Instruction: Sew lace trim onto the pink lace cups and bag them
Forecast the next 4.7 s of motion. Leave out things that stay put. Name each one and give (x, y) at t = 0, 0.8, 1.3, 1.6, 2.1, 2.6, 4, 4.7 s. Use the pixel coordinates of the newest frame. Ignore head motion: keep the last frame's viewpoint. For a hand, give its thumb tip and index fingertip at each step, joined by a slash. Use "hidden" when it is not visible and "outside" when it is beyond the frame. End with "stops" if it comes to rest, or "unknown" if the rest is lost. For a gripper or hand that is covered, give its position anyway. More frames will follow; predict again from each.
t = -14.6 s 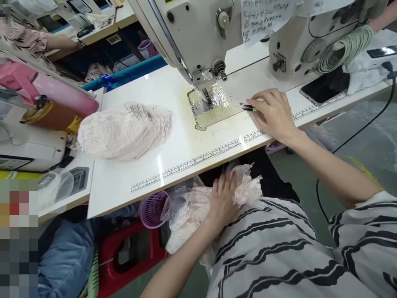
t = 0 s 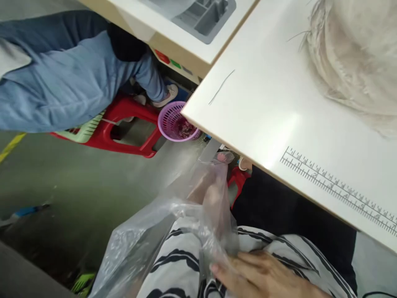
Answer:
right hand: outside/(211, 270) (283, 292)/(257, 268) outside outside outside outside outside outside

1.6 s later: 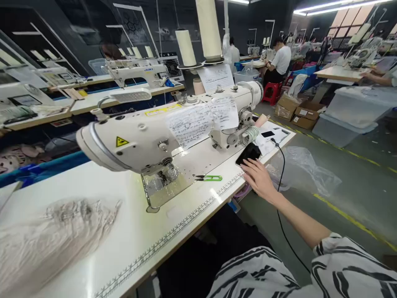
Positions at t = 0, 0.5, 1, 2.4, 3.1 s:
black smartphone: (249, 154) (261, 164) (248, 206) (202, 270) (197, 285)
purple paper ticket with QR codes: hidden (174, 213) (172, 223) stops
right hand: (244, 175)/(241, 166) (263, 172)/(269, 165) (257, 210)/(240, 207) (210, 256)/(197, 252) (210, 282)/(194, 263)

